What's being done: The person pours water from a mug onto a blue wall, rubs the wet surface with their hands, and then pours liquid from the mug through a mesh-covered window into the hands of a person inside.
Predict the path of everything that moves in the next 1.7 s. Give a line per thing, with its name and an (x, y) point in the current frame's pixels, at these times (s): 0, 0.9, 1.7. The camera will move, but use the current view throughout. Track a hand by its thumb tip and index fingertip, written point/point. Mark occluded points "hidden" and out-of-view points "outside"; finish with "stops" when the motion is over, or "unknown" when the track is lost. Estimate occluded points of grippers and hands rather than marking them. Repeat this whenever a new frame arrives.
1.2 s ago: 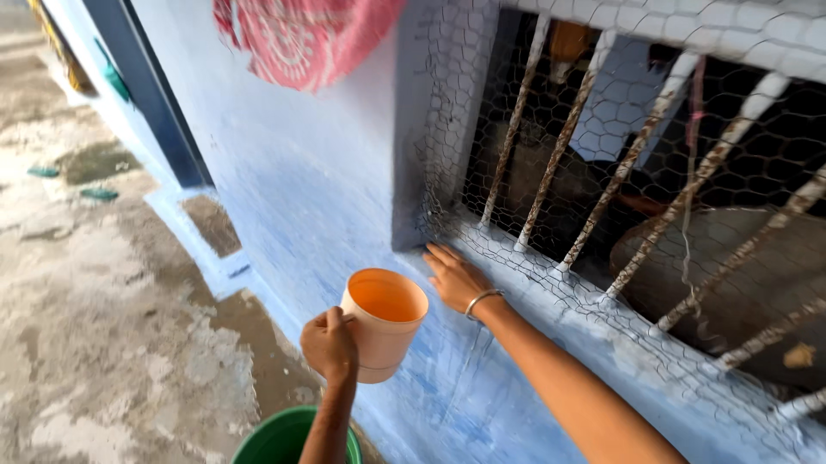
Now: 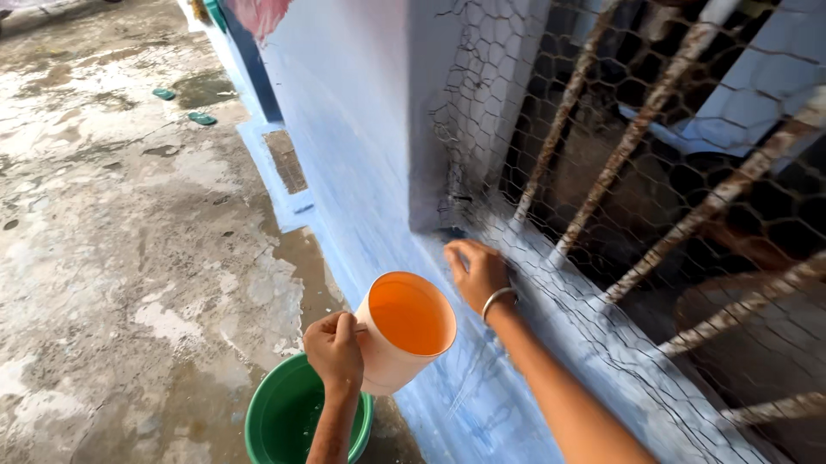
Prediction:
orange plastic mug: (403, 333) (397, 334) (386, 339)
right hand: (447, 249)/(448, 247) (406, 241)/(407, 243) (417, 265)/(412, 228)

